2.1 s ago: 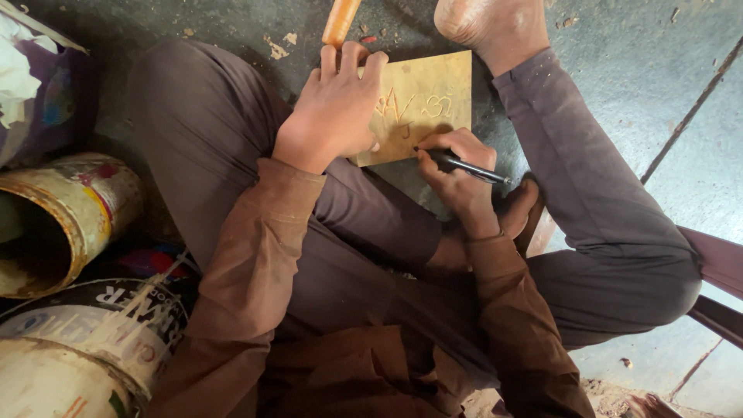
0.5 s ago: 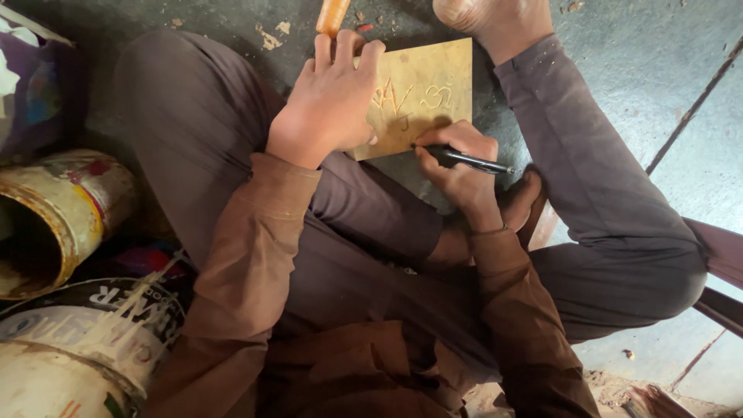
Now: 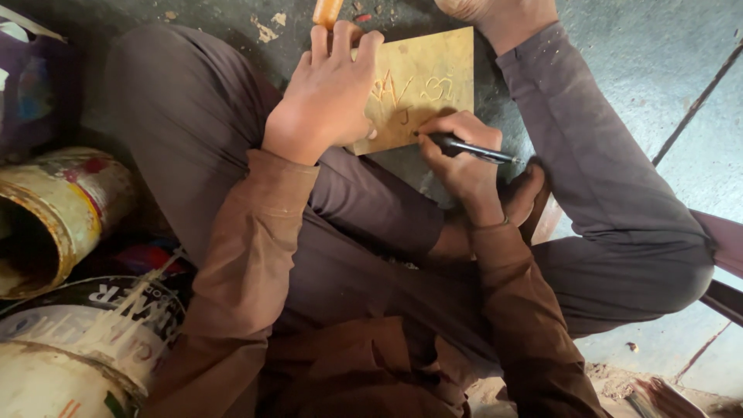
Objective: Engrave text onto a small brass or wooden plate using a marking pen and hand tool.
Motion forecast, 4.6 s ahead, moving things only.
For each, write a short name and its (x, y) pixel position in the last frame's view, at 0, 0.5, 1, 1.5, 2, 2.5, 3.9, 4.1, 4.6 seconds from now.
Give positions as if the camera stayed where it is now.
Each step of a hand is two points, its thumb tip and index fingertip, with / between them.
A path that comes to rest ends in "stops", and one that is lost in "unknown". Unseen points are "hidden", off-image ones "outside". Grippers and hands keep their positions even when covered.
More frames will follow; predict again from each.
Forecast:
black marking pen: (467, 147) (469, 146) (470, 145) (467, 146) (522, 132) (490, 128) (492, 129) (490, 130) (486, 132)
left hand: (364, 132)/(373, 40) (365, 134)/(373, 42) (365, 133)/(373, 41) (366, 134)/(373, 46) (363, 115)/(374, 42) (394, 139)/(378, 34) (394, 123)/(381, 34) stops
right hand: (424, 138)/(426, 130) (427, 134)/(431, 126) (425, 134)/(430, 127) (425, 137)/(431, 130) (486, 117)/(487, 109) (451, 121)/(454, 114) stops

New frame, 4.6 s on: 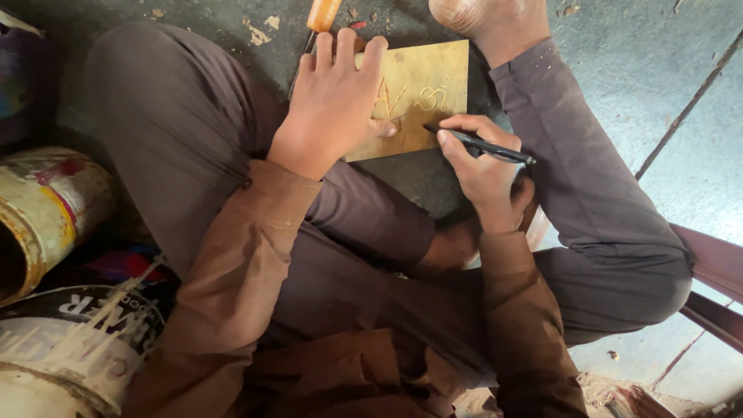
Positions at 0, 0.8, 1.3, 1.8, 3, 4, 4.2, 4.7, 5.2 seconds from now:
black marking pen: (479, 144) (487, 151) (459, 179) (458, 173) stops
right hand: (441, 134)/(447, 125) (449, 136)/(456, 127) (434, 145)/(441, 138) (432, 141)/(442, 135) stops

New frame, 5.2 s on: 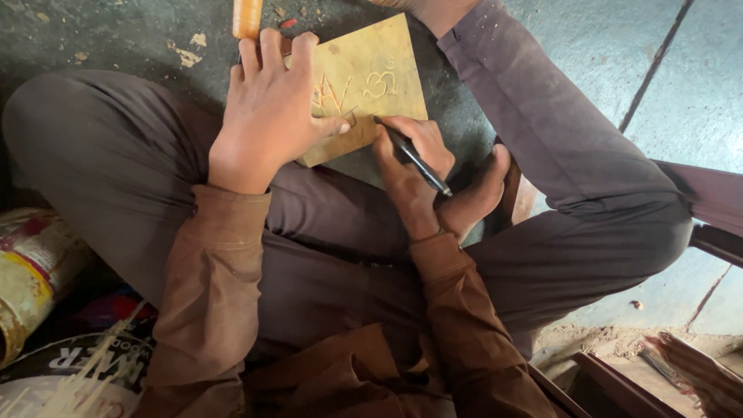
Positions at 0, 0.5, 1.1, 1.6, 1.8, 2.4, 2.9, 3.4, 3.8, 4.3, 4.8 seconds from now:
black marking pen: (413, 156) (422, 153) (414, 153) (419, 152) (419, 153) (424, 151) (429, 148) (429, 145) (433, 144) stops
right hand: (378, 130)/(387, 118) (385, 127)/(396, 115) (380, 129)/(387, 118) (386, 126)/(393, 115) (385, 126)/(392, 114) (389, 124)/(398, 114) (392, 126)/(399, 117) stops

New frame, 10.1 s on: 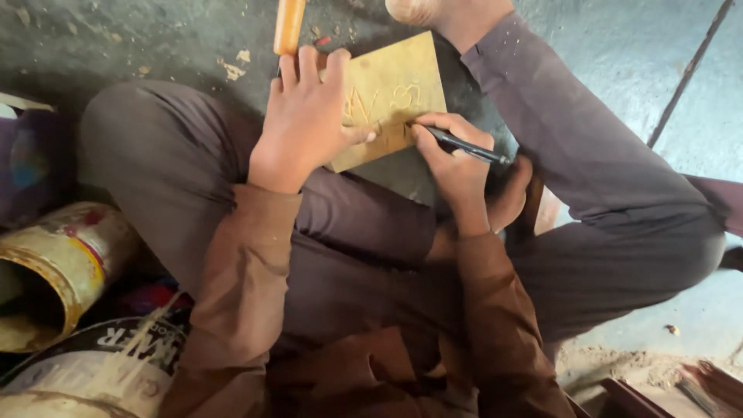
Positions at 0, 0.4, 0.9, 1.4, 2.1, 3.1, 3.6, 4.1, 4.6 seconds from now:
black marking pen: (457, 143) (460, 141) (463, 140) (461, 144) (464, 154) (460, 153) (463, 153) (464, 162) (460, 169)
right hand: (417, 126)/(422, 118) (419, 126)/(424, 118) (420, 131)/(423, 125) (419, 135)/(421, 129) (421, 140)/(426, 133) (420, 137)/(427, 129) (419, 140)/(424, 134) (425, 147)/(431, 138) (426, 153)/(430, 144)

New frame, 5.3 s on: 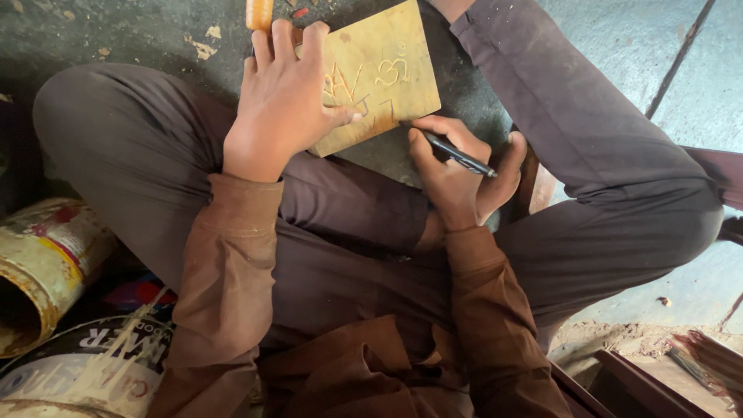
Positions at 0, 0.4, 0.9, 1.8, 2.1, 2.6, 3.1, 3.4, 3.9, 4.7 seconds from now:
black marking pen: (449, 150) (451, 148) (456, 143) (454, 146) (450, 148) (442, 151) (452, 148) (451, 146) (456, 144) (462, 118)
right hand: (414, 134)/(418, 122) (417, 133)/(421, 121) (421, 129)/(426, 117) (418, 130)/(422, 118) (413, 132)/(419, 120) (409, 134)/(415, 124) (422, 129)/(428, 118) (422, 128)/(427, 118) (424, 127)/(428, 116) (430, 97)/(433, 91)

